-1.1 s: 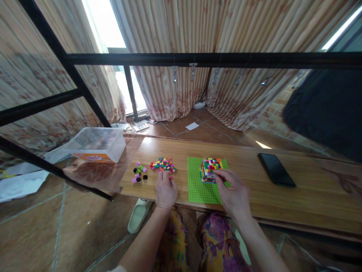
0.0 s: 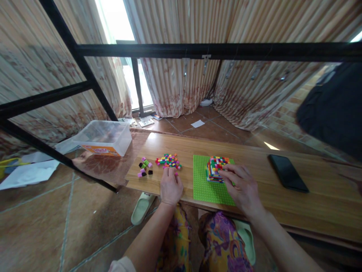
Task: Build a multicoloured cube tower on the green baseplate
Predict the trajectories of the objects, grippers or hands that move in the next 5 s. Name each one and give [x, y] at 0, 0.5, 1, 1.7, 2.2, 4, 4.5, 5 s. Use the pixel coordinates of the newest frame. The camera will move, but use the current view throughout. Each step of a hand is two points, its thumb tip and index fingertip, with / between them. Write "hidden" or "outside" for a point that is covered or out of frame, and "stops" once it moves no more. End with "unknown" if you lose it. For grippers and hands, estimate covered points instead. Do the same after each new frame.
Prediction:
black smartphone: [287, 172] [287, 172] [287, 172] [287, 172] [286, 169] [277, 183] [278, 186] [278, 186]
right hand: [223, 175]/[216, 174] [223, 174]/[216, 174] [223, 174]/[216, 175] [236, 175]/[228, 169] [283, 179]/[319, 180] [270, 185]/[296, 178] [282, 182]/[290, 177] [307, 186]/[297, 184]

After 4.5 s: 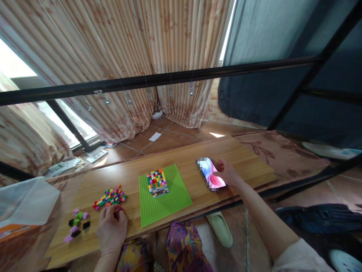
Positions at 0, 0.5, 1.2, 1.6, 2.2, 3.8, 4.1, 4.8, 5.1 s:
small red brick: hidden hidden hidden hidden hidden hidden [117, 215] [123, 212] [143, 202]
left hand: [119, 209]/[121, 208] [119, 209]/[121, 209] [119, 209]/[120, 208] [120, 209]/[121, 208] [119, 209]/[121, 209] [123, 211]/[126, 208] [119, 217]/[123, 208] [128, 208]/[132, 205] [148, 196]/[150, 197]
right hand: [213, 169]/[217, 161] [223, 166]/[222, 166] [230, 168]/[224, 173] [230, 168]/[224, 174] [229, 168]/[224, 174] [231, 168]/[227, 173] unknown

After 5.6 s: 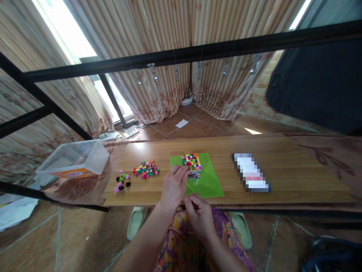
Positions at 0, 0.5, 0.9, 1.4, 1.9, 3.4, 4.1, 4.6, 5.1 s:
small green brick: hidden hidden hidden hidden hidden hidden hidden [149, 178] [184, 197]
left hand: [188, 172]/[190, 168] [187, 172]/[190, 172] [187, 172]/[190, 173] [183, 175]/[188, 171] [149, 183]/[152, 179] [185, 204]/[187, 204] [171, 195]/[171, 191] [150, 180]/[152, 176] [182, 202]/[187, 196]
right hand: [186, 198]/[184, 210] [185, 199]/[182, 207] [184, 200]/[181, 208] [184, 201]/[182, 212] [180, 204]/[179, 211] [185, 200]/[184, 203] [188, 197]/[187, 193] [186, 199]/[186, 195] [185, 199]/[185, 194]

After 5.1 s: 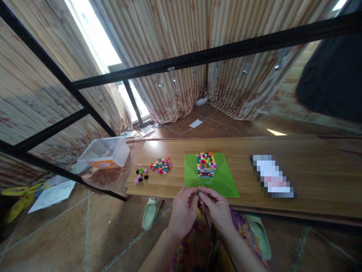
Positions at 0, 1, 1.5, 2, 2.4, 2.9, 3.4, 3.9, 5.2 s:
small green brick: [198, 192] [197, 193] [196, 165] [199, 166] hidden hidden hidden hidden hidden
left hand: [196, 197]/[201, 192] [196, 197]/[200, 195] [195, 168]/[200, 167] [198, 167]/[202, 168] [198, 170]/[203, 169] [198, 172]/[202, 171] [195, 174]/[196, 166] [199, 152]/[200, 150] unknown
right hand: [200, 194]/[199, 190] [199, 194]/[200, 194] [200, 193]/[199, 194] [200, 193]/[198, 195] [199, 193]/[198, 195] [199, 194]/[198, 195] [204, 200]/[203, 200] [211, 152]/[210, 147] [213, 156]/[209, 153]

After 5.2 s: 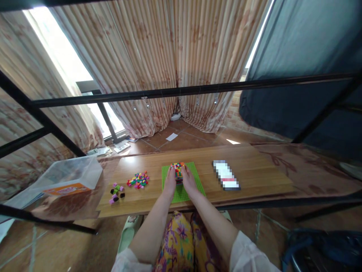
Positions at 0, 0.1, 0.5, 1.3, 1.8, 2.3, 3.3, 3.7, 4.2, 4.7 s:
green baseplate with multicoloured tower: [180, 181] [180, 181] [180, 181] [180, 181] [180, 181] [180, 181] [177, 183] [173, 193] [178, 194] [184, 187]
right hand: [183, 167]/[181, 164] [183, 167]/[180, 164] [183, 169]/[181, 164] [170, 160]/[174, 156] [169, 159]/[174, 159] [161, 163]/[168, 158] [178, 184]/[168, 163] [180, 196]/[174, 166] [185, 199]/[179, 168] [186, 189]/[178, 165]

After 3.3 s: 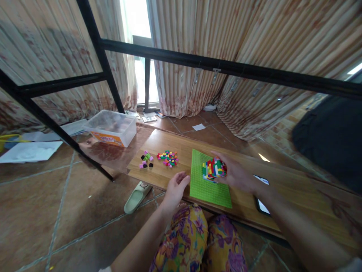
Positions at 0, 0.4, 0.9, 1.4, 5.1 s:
green baseplate with multicoloured tower: [209, 178] [212, 188] [215, 191] [217, 185] [226, 182]
pile of small multicoloured bricks: [167, 158] [167, 158] [167, 158] [167, 158] [167, 146]
left hand: [191, 176]/[190, 174] [214, 197]/[220, 191] [216, 199]/[221, 198] [211, 186]/[213, 182] [160, 137]/[160, 138]
right hand: [213, 180]/[210, 154] [224, 197]/[229, 162] [228, 202]/[233, 167] [224, 190]/[225, 162] unknown

